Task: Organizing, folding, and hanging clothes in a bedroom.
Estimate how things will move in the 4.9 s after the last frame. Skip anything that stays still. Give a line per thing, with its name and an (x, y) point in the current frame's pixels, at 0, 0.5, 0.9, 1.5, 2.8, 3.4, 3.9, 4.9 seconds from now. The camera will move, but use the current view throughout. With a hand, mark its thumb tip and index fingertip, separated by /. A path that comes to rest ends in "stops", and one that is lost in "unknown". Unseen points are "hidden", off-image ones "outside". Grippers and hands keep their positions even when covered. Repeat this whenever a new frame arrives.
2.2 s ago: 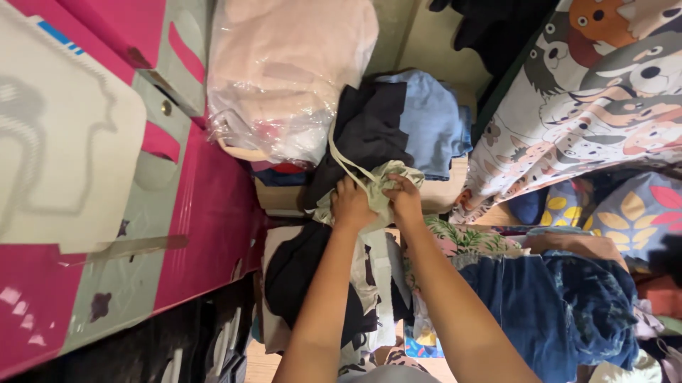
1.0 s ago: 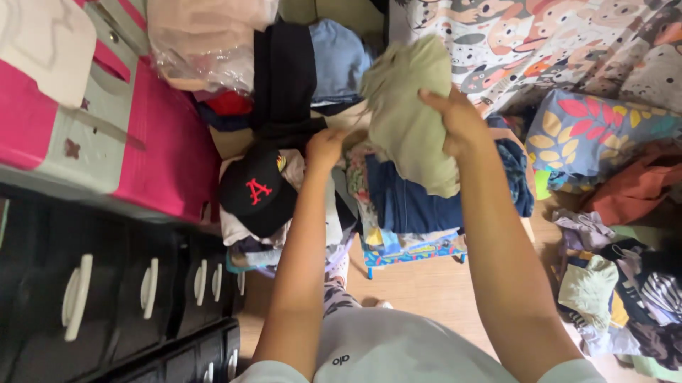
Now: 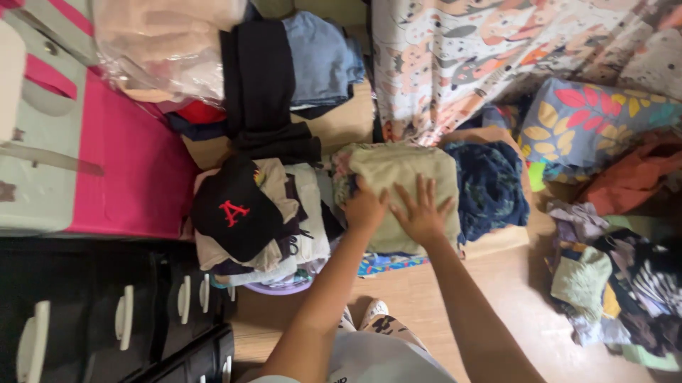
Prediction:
light olive green garment: (405, 186) (413, 198) (413, 198) (413, 198) hidden (422, 209) hidden hidden
folded black garment: (259, 77) (259, 77) (263, 81) (267, 56) (395, 186) (398, 167) (382, 152) (280, 24)
left hand: (388, 191)/(357, 180) (319, 146)/(311, 146) (271, 112)/(238, 100) (270, 70)/(266, 69) (368, 185)/(367, 186) (359, 158)/(366, 150) (347, 153)/(352, 150) (291, 79)/(277, 79)
right hand: (392, 209)/(399, 184) (322, 140)/(319, 117) (274, 126)/(270, 101) (277, 86)/(287, 61) (422, 189)/(438, 200) (432, 168)/(436, 176) (415, 164)/(414, 150) (305, 73)/(301, 52)

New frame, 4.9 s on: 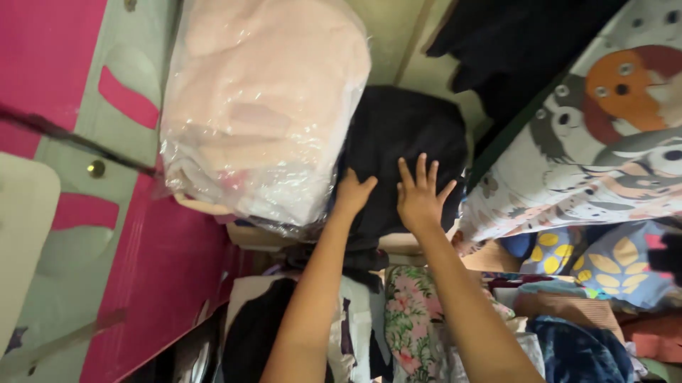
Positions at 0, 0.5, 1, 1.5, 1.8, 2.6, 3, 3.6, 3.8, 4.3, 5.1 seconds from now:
folded black garment: (405, 149) (414, 172) (414, 172) (414, 172) (414, 172) (414, 172) (414, 172) (414, 172) (414, 172) hidden hidden
charcoal garment with white lining: (357, 259) (357, 259) (356, 262) (391, 325) (425, 319) (474, 324) (476, 329) (458, 302) (425, 293) (422, 152) (411, 122)
pale pink clothes in clear plastic bag: (264, 106) (264, 106) (264, 106) (264, 106) (264, 106) (264, 106) (264, 106) (264, 106) (264, 106) (264, 106) (251, 72)
left hand: (374, 175)/(351, 162) (370, 235)/(348, 203) (342, 251)/(341, 252) (368, 291)/(376, 271) (343, 277)/(346, 264) (366, 264)/(370, 249) (379, 266)/(403, 232) (441, 286)/(433, 244) (445, 279)/(429, 224) (402, 173)/(373, 122) (256, 173)/(218, 165)
right hand: (400, 185)/(403, 157) (374, 252)/(368, 224) (363, 299)/(371, 252) (382, 284)/(382, 253) (433, 301)/(443, 260) (515, 348)/(515, 311) (501, 346)/(496, 310) (454, 303)/(457, 282) (460, 292)/(457, 260) (456, 142)/(473, 124) (302, 131)/(310, 141)

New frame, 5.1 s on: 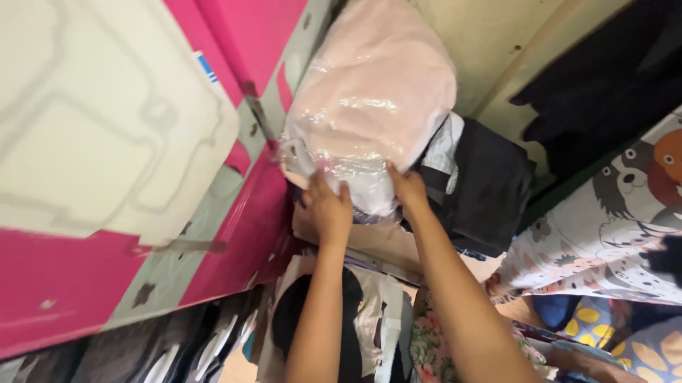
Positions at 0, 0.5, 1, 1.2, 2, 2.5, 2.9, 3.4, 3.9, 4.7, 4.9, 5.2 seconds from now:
pale pink clothes in clear plastic bag: (368, 106) (430, 180) outside outside outside (569, 347) stops
folded mauve and navy clothes: hidden hidden (367, 131) (367, 131) (367, 131) (367, 131) (367, 131) (353, 142) (490, 117) (494, 188) stops
red tote bag: (343, 259) (343, 259) (343, 259) (343, 259) (343, 259) (343, 259) (343, 259) (343, 259) (343, 259) (343, 259) (376, 121) (373, 115)
left hand: (344, 185)/(318, 169) (305, 187)/(331, 193) (462, 291)/(451, 276) (520, 336)/(501, 301) outside/(462, 350) (350, 223)/(343, 212) (313, 174)/(280, 157) (325, 170)/(308, 166) (463, 141)/(469, 117) (355, 197)/(366, 178) (340, 172)/(340, 164) (339, 161)/(330, 158)
right hand: (389, 162)/(389, 172) (394, 211)/(401, 186) (567, 377)/outside outside outside (387, 289)/(396, 260) (329, 217)/(319, 185) (335, 218)/(341, 164) (481, 181)/(494, 135) (389, 217)/(385, 182) (382, 197)/(385, 162) (368, 163)/(365, 150)

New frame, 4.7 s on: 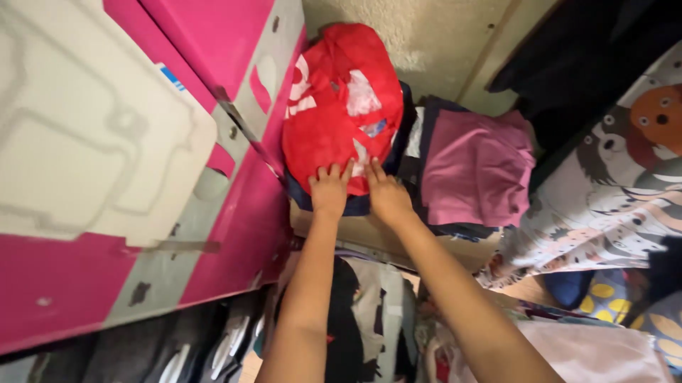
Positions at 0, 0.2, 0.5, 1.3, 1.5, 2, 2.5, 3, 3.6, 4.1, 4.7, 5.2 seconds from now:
pale pink clothes in clear plastic bag: (575, 356) (575, 356) (575, 356) (575, 356) (575, 356) (575, 356) (575, 356) (575, 356) (575, 356) (575, 356) (575, 356) outside
red tote bag: (343, 109) (334, 102) (321, 97) (292, 91) (291, 78) (314, 76) (299, 78) (300, 75) (306, 128) (332, 190) (440, 249) (440, 249)
navy blue fabric bag: (352, 204) (352, 204) (352, 204) (352, 204) (352, 204) (339, 180) (334, 186) (323, 195) (325, 237) (317, 282) outside outside
left hand: (340, 183)/(348, 162) (320, 159)/(319, 151) (314, 147)/(304, 146) (316, 185)/(301, 176) (311, 179)/(305, 170) (339, 174)/(332, 165) (337, 163)/(332, 153) (339, 206)/(342, 209) (331, 222)/(326, 217) (336, 248)/(327, 248) (487, 380)/(466, 348) (470, 340)/(470, 334)
right hand: (376, 199)/(368, 164) (365, 180)/(364, 143) (345, 147)/(341, 133) (324, 125)/(326, 118) (341, 77)/(342, 75) (366, 95)/(369, 84) (313, 152)/(342, 108) (337, 104)/(339, 93) (324, 209)/(328, 197) (348, 257)/(357, 213) outside outside

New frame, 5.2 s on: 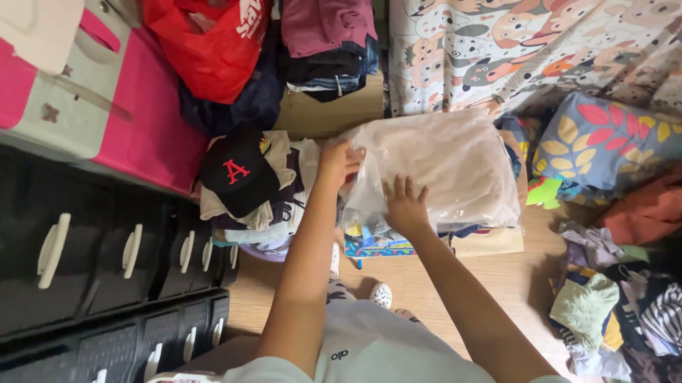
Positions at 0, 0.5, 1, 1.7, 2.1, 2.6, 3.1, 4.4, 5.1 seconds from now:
pale pink clothes in clear plastic bag: (432, 172) (426, 97) (414, 116) (424, 146) (423, 154) (421, 82) (351, 28) outside outside
left hand: (348, 142)/(351, 142) (365, 125)/(353, 99) (383, 61)/(375, 45) (376, 127)/(354, 110) (384, 142)/(358, 127) (342, 89)/(332, 81) (307, 33)/(297, 25) (295, 28)/outside (408, 193)/(414, 171)
right hand: (387, 219)/(385, 180) (506, 98)/(497, 81) (456, 122)/(470, 107) (465, 164)/(481, 163) (400, 191)/(423, 144) (431, 104)/(451, 83) outside (317, 34)/(307, 2) (428, 200)/(427, 171)

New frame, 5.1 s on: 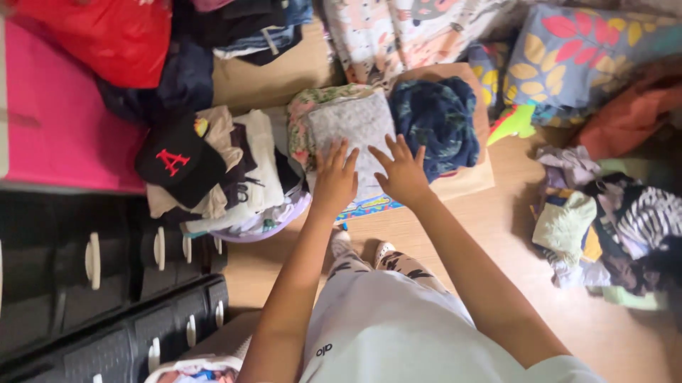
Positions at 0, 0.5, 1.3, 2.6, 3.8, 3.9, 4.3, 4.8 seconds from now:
rust orange fabric bag: (631, 117) (631, 117) (631, 117) (631, 117) (628, 76) (652, 49) outside (485, 124)
left hand: (354, 173)/(356, 149) (389, 179)/(398, 156) (600, 202)/(637, 171) (604, 102)/(615, 84) outside outside outside (494, 197)/(448, 194)
right hand: (377, 176)/(369, 145) (413, 191)/(418, 161) (609, 206)/(642, 179) (633, 92)/(650, 68) (674, 32)/(671, 22) outside outside (570, 131)/(586, 114)

